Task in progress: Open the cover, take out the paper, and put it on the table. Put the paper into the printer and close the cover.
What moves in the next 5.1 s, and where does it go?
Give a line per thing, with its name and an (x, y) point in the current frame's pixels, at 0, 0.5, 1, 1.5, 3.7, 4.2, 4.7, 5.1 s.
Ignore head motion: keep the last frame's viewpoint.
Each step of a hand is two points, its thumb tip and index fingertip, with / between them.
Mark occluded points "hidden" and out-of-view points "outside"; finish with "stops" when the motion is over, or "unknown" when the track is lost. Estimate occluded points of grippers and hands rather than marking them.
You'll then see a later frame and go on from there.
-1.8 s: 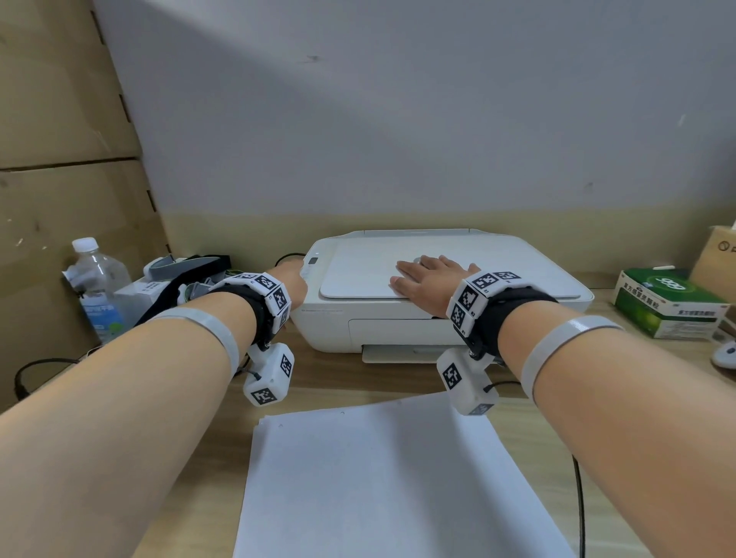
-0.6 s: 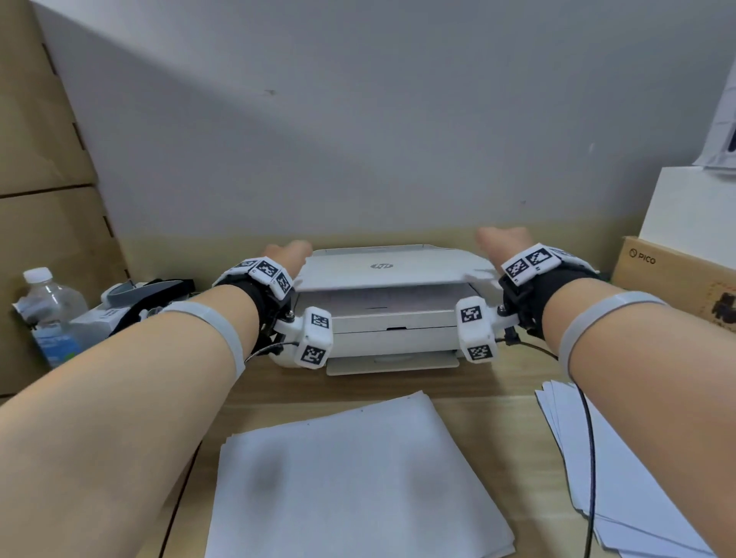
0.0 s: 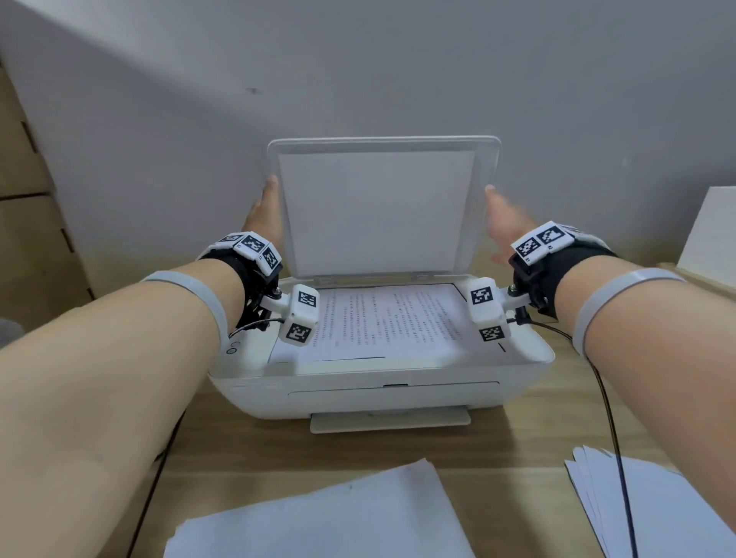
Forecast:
paper sheet with printed text: (377, 323) (377, 323) (377, 323) (395, 316) (685, 540) stops
paper sheet with torn edge: (328, 523) (328, 523) (328, 523) (328, 523) (328, 523) (328, 523) outside (321, 555)
left hand: (268, 167)/(271, 195) (302, 181)/(295, 201) (319, 279)/(312, 297) (372, 328)/(338, 312) outside (449, 490)/(456, 481) (294, 530)/(277, 511) (295, 512)/(285, 512)
right hand: (487, 183)/(486, 206) (461, 209)/(466, 225) (461, 275)/(469, 295) (450, 302)/(462, 311) outside (503, 509)/(508, 512) (398, 523)/(429, 510) (407, 479)/(426, 480)

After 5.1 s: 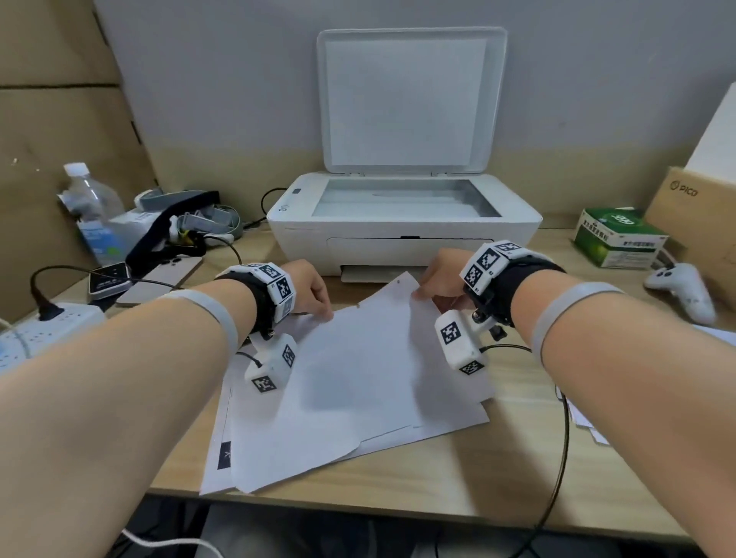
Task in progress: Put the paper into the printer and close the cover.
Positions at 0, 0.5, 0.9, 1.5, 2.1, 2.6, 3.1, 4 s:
paper sheet with torn edge: (345, 380) (382, 315) (395, 186) (429, 121) (409, 196) (413, 146) (405, 198) (399, 149)
left hand: (331, 318)/(324, 316) (337, 285)/(300, 289) (299, 190)/(300, 195) (316, 148)/(339, 130) (334, 189)/(340, 177) (330, 163)/(337, 156) (309, 186)/(336, 187) (321, 140)/(318, 144)
right hand: (413, 298)/(427, 304) (435, 214)/(439, 217) (510, 111)/(496, 126) (541, 118)/(510, 115) (503, 186)/(480, 183) (507, 141)/(499, 132) (487, 174)/(476, 187) (485, 170)/(484, 168)

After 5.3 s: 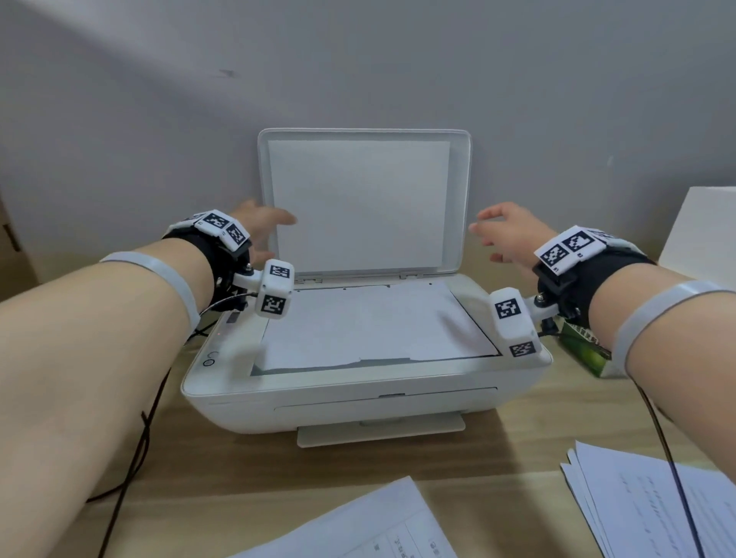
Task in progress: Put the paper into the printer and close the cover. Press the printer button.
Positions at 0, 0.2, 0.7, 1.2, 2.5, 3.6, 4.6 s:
white printer scanner cover: (365, 204) (365, 203) (391, 293) (387, 354) stops
left hand: (296, 219)/(260, 206) (290, 220)/(252, 208) (293, 297)/(275, 285) (223, 327)/(237, 311) (193, 356)/(229, 332) (193, 356)/(227, 336) (200, 353)/(218, 350)
right hand: (474, 226)/(479, 218) (478, 218)/(494, 214) (491, 253)/(503, 260) (384, 336)/(385, 328) (325, 346)/(326, 337) (324, 345)/(321, 327) (324, 344)/(321, 328)

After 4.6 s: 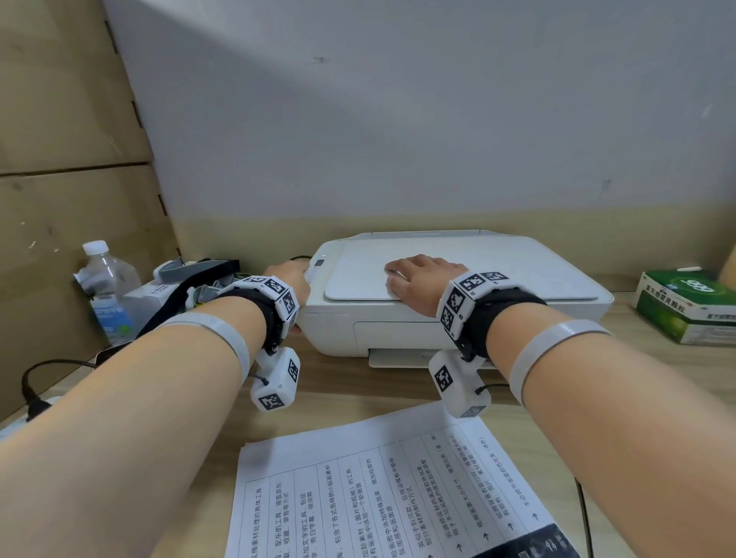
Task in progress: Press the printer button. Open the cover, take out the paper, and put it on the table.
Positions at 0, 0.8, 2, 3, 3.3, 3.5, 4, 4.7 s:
white printer scanner cover: (452, 269) (452, 269) (439, 262) (436, 166) stops
paper sheet with torn edge: (437, 270) (437, 270) (437, 270) (437, 270) (437, 270) (437, 270) (437, 270) (456, 247)
left hand: (297, 280)/(309, 283) (296, 278)/(310, 277) (346, 258)/(329, 279) (354, 143)/(353, 168) (369, 168)/(356, 185) (377, 171)/(357, 187) (386, 250)/(371, 251) (432, 278)/(430, 262)
right hand: (394, 277)/(391, 269) (393, 277)/(391, 268) (549, 272)/(560, 281) (554, 128)/(552, 160) (531, 172)/(518, 198) (524, 189)/(513, 217) (514, 242)/(525, 254) (499, 245)/(511, 255)

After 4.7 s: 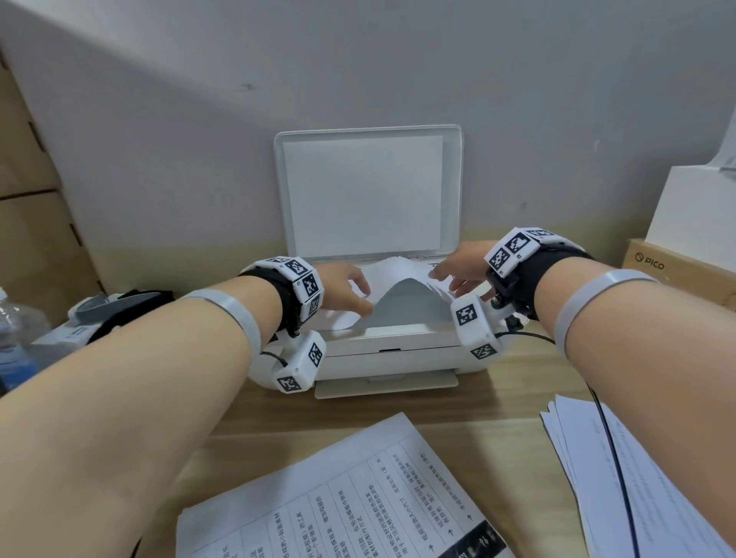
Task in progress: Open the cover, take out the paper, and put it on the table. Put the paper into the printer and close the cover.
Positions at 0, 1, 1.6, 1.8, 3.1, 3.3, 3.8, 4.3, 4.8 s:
paper sheet with torn edge: (391, 280) (501, 297) (691, 479) (707, 489) (647, 474) stops
printed paper sheet with black stripe: (339, 500) (339, 500) (339, 500) (339, 500) (343, 521) (363, 500) (396, 399) (393, 237) (387, 287)
left hand: (370, 310)/(368, 292) (409, 294)/(425, 289) (617, 363)/(620, 367) (631, 454)/(624, 435) (344, 478)/(326, 447) (353, 454)/(346, 436) (397, 358)/(387, 346) (308, 227)/(313, 218) (319, 301)/(327, 303)
right hand: (430, 274)/(442, 282) (608, 280)/(623, 294) outside outside (430, 464)/(448, 458) (456, 451)/(471, 449) (497, 364)/(494, 364) (569, 150)/(517, 211) (443, 289)/(438, 273)

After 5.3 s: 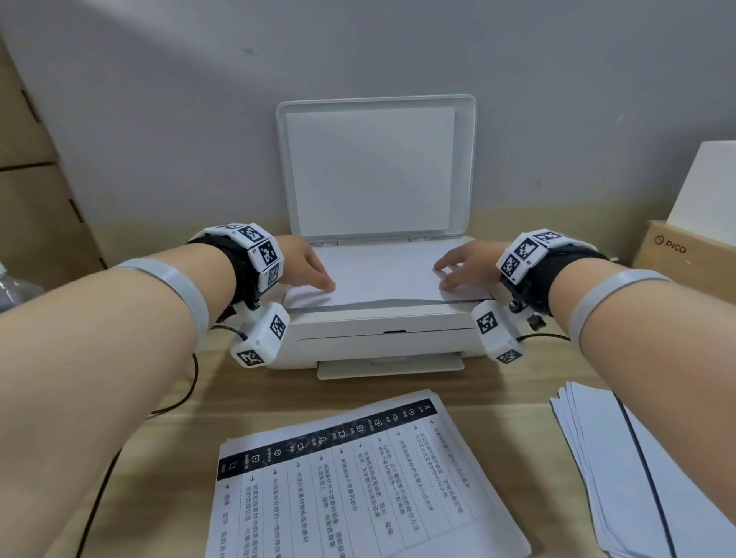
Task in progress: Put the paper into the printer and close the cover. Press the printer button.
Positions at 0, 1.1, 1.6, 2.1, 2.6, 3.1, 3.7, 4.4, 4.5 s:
white printer scanner cover: (377, 168) (375, 168) (380, 205) (379, 273) (396, 275) stops
left hand: (338, 284)/(330, 284) (310, 154)/(290, 164) (256, 126)/(280, 183) (260, 254)/(271, 259) (233, 295)/(256, 278) (227, 300)/(261, 279) (227, 292)/(252, 273) (227, 292)/(253, 281) (227, 292)/(254, 282)
right hand: (439, 283)/(435, 266) (465, 168)/(483, 168) (493, 165)/(497, 183) (461, 264)/(474, 268) (355, 280)/(354, 273) stops

